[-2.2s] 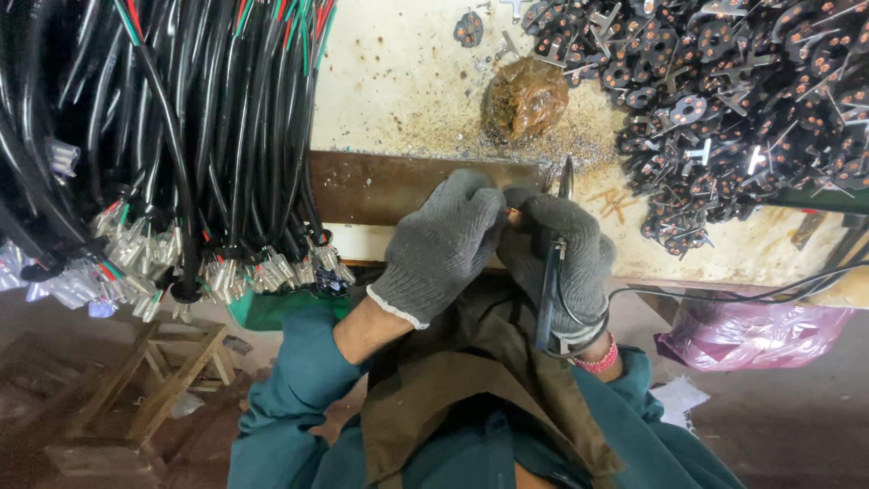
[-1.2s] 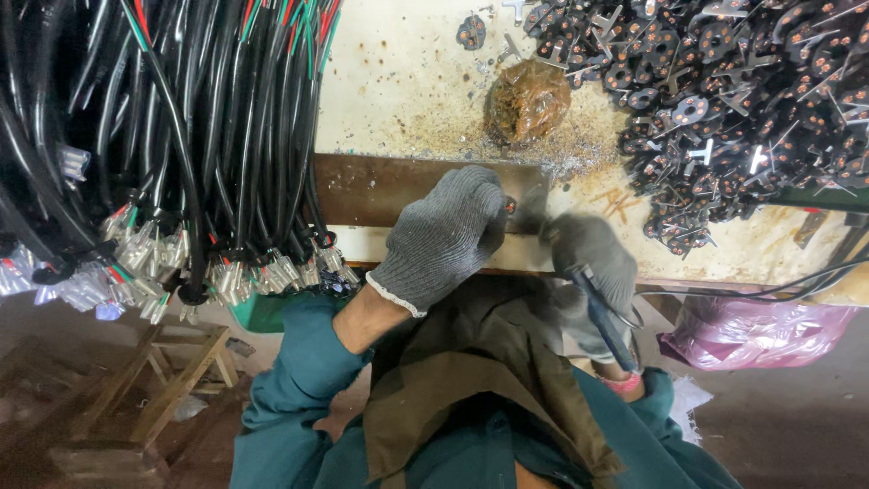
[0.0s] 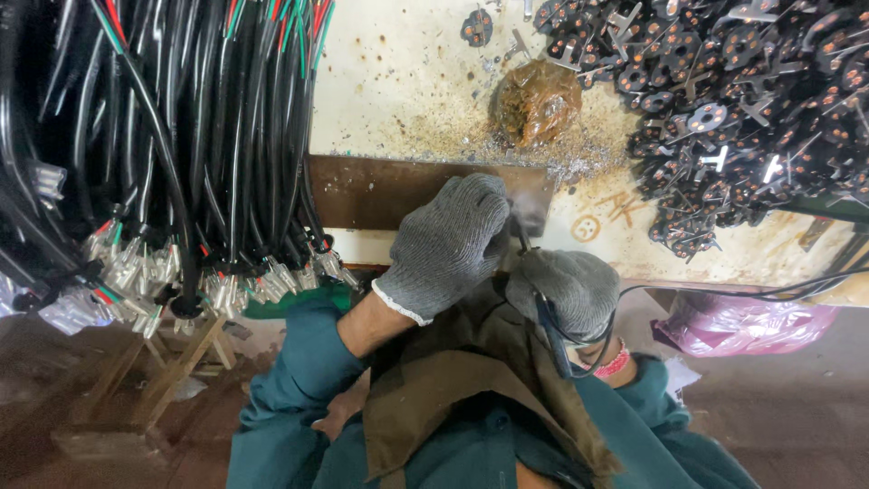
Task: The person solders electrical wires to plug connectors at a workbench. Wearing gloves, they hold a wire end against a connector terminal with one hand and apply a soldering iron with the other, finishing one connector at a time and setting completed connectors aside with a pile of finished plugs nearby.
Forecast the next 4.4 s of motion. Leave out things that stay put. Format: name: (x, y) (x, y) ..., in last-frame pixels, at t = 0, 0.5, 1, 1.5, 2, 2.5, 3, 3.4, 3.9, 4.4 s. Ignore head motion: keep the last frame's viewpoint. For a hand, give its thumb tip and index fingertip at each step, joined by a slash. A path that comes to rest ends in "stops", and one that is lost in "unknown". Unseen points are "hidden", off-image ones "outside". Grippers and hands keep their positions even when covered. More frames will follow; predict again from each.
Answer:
soldering iron with blue handle: (540, 296) (542, 297) (667, 305) (673, 255) (576, 285) (570, 259) (635, 285) (569, 248) (551, 252) (608, 235)
round black connector with copper terminals: (511, 205) (513, 207) (477, 206) (473, 201) (473, 199) (474, 198) (491, 207) (495, 210) hidden hidden
left hand: (499, 232)/(501, 205) (505, 236)/(504, 201) (474, 216)/(471, 201) (464, 212)/(464, 202) (461, 206)/(461, 201) (463, 202)/(458, 200) (488, 211)/(476, 208) (488, 216)/(479, 212) (487, 231)/(484, 211) (645, 161)/(630, 115)
right hand: (518, 282)/(525, 265) (518, 286)/(526, 266) (622, 255)/(643, 243) (643, 202)/(678, 201) (543, 244)/(538, 229) (523, 220)/(529, 201) (609, 237)/(619, 220) (544, 209)/(568, 198) (514, 220)/(539, 220) (574, 204)/(623, 189)

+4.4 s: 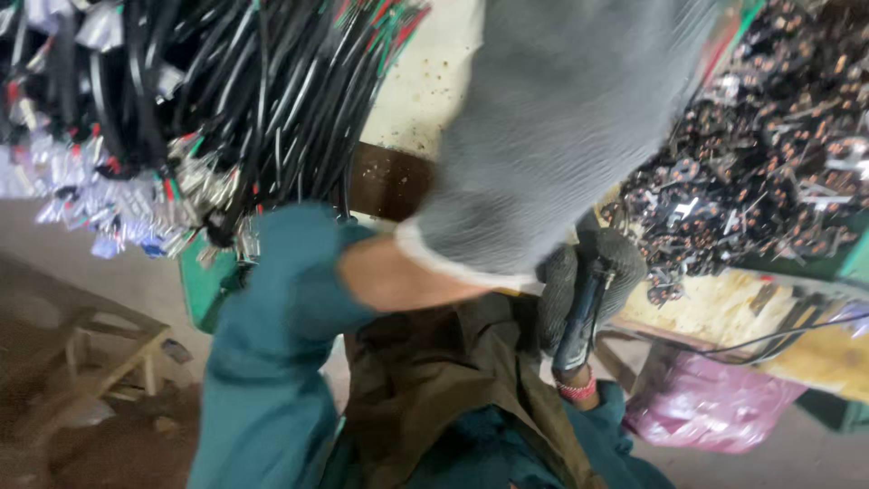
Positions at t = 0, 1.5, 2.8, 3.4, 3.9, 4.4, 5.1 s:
soldering iron with blue handle: (595, 283) (554, 309) (552, 321) (582, 311) (586, 291) (549, 295) (562, 284)
round black connector with copper terminals: (541, 207) (541, 207) (541, 207) (541, 207) (541, 207) (534, 218) (555, 196)
black cable with red and green wires: hidden hidden (483, 271) (490, 281) (491, 202) (505, 178) (474, 222)
left hand: (646, 188)/(641, 147) (481, 294)/(484, 270) (473, 283)/(475, 273) (490, 290)/(488, 282) (509, 210)/(498, 199) (530, 181)/(518, 171) (490, 225)/(479, 216)
right hand: (568, 251)/(611, 244) (537, 267)/(551, 260) (496, 315)/(498, 296) (514, 294)/(533, 279) (529, 246)/(589, 241) (507, 254)/(538, 244) (522, 249)/(557, 240)

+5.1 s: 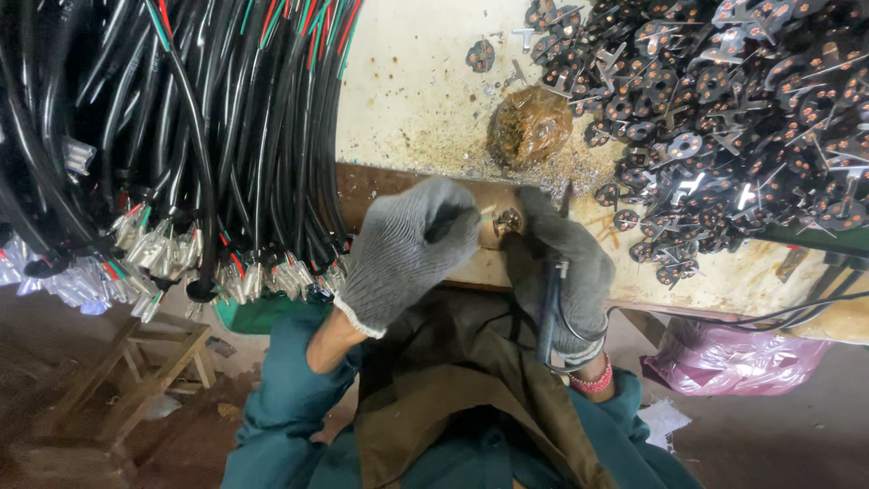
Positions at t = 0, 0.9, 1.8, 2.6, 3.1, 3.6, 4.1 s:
soldering iron with blue handle: (555, 276) (549, 306) (546, 309) (532, 311) (587, 304) (557, 279) (558, 318)
black cable with red and green wires: (455, 217) hidden hidden hidden hidden hidden (506, 278)
left hand: (472, 219)/(459, 210) (486, 243)/(483, 225) (493, 248)/(495, 226) (493, 248)/(497, 222) (494, 240)/(486, 231) (493, 235)/(480, 225) (500, 228)/(489, 222)
right hand: (509, 241)/(545, 229) (521, 280)/(533, 268) (516, 295)/(528, 278) (516, 291)/(524, 287) (546, 265)/(560, 254) (515, 234)/(538, 218) (506, 282)/(518, 273)

